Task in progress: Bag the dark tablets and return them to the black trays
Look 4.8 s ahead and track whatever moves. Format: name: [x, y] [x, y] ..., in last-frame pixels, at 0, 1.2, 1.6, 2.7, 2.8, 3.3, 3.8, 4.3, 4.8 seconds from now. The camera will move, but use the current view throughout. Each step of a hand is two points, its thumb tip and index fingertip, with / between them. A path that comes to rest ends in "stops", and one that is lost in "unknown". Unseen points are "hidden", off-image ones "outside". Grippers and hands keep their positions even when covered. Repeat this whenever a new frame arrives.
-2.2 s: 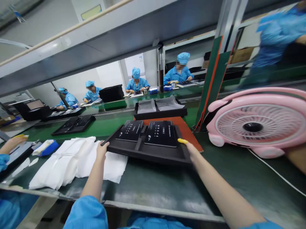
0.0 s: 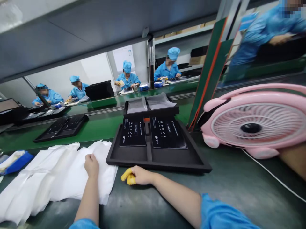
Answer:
dark tablet: [167, 133] [168, 134] [169, 132] [173, 190] [163, 188] [154, 172] [137, 170] [156, 167] [158, 170]
translucent white bag: [88, 170] [141, 180] [138, 185] [122, 193] [123, 187] [124, 159] [139, 172] [155, 172] [159, 170]
left hand: [92, 155]/[94, 157] [160, 194]/[158, 189] [165, 200]/[157, 195] [119, 168]/[119, 177] [116, 163]/[114, 173] [142, 181]/[138, 191] [174, 186]/[171, 173] [142, 163]/[138, 158] [145, 165]/[141, 160]
right hand: [130, 185]/[123, 182] [160, 120]/[160, 115] [157, 110]/[160, 111] [198, 200]/[197, 197] [184, 200]/[184, 198] [174, 170]/[172, 168] [160, 168]/[160, 171] [190, 175]/[173, 156] [151, 145]/[142, 123]

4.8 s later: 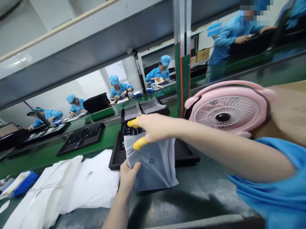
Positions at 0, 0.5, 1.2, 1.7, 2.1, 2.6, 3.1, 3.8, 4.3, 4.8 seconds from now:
dark tablet: [151, 162] [160, 150] [168, 139] stops
dark tablet: [130, 130] [130, 130] [130, 130] [130, 130] [136, 138] [127, 134] [146, 143] [143, 181] [138, 171] [138, 169]
translucent white bag: [151, 162] [160, 149] [168, 139] stops
translucent white bag: hidden hidden [94, 180] [94, 180] [91, 182] [93, 180] [112, 191] [111, 177] [112, 164] [124, 168]
right hand: [139, 141]/[131, 126] [172, 196]/[159, 188] [164, 195]/[158, 196] [138, 145]/[135, 143] [130, 124]/[132, 124] [118, 126]/[122, 120] [160, 138]/[163, 136] [156, 180]/[158, 180] [149, 167]/[152, 170] unknown

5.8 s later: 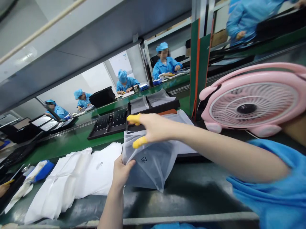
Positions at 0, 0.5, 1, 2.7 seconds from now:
black two-compartment tray: [167, 139] [167, 139] [161, 138] [152, 101]
dark tablet: [149, 159] [136, 139] [145, 139] [145, 139]
translucent white bag: [149, 160] [136, 137] [145, 137] [145, 137]
left hand: [136, 159]/[133, 156] [129, 135]/[126, 136] [137, 144]/[134, 141] [139, 120]/[138, 121]
right hand: [136, 144]/[129, 127] [173, 176]/[161, 164] [179, 176]/[172, 178] [172, 170]/[165, 170]

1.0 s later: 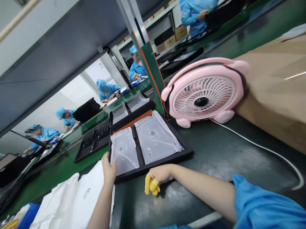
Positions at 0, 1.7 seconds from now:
black two-compartment tray: [141, 146] [127, 109]
left hand: [116, 161]/[113, 158] [119, 132]/[119, 132]
right hand: [151, 194]/[148, 196] [146, 187]/[143, 186]

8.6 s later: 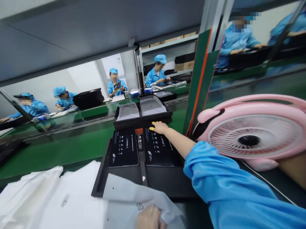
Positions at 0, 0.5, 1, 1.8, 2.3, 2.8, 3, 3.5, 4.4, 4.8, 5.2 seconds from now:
dark tablet: [160, 146] [162, 141] [219, 172] outside [152, 213] [140, 199] [128, 216] [144, 200] [146, 201] [142, 192] [139, 190]
translucent white bag: [141, 204] [138, 216] outside outside [113, 201] [112, 215] [122, 224] [142, 223] [146, 213] [142, 193] [140, 190]
left hand: [160, 223]/[162, 217] [149, 210]/[152, 212] [145, 220]/[143, 228] [105, 211]/[103, 219] outside [148, 228]/outside outside [116, 222]/[116, 217] [125, 227]/[123, 216] [120, 226]/[119, 214] [121, 211]/[119, 196]
right hand: [150, 129]/[153, 125] [152, 129]/[154, 122] outside outside unknown

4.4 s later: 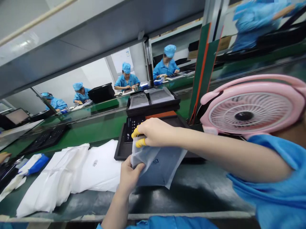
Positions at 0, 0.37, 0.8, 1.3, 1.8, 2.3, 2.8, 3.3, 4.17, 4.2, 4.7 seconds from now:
dark tablet: [157, 160] [154, 159] [152, 158] [170, 137] [175, 132] stops
dark tablet: [133, 127] [133, 127] [133, 127] [133, 127] [133, 127] [133, 127] [133, 127] [138, 130] [136, 132] [136, 133] [133, 120]
translucent white bag: [157, 162] [154, 157] [152, 157] [170, 135] [176, 134] stops
left hand: [144, 164]/[142, 162] [140, 166]/[138, 164] [140, 160]/[137, 156] [161, 131]/[161, 130] [124, 148]/[124, 143] [114, 158]/[112, 160] [109, 156]/[108, 160] [110, 156]/[109, 160] [108, 155]/[108, 158] [108, 155]/[108, 158] [98, 153]/[100, 156]
right hand: [137, 145]/[134, 137] [157, 126]/[149, 114] [182, 118]/[183, 116] [167, 185]/[166, 182] [165, 173]/[162, 173] [156, 173]/[153, 174] [136, 134]/[134, 132] [135, 117]/[138, 116] [135, 119]/[138, 119] [134, 119]/[138, 118] [135, 115]/[142, 112]

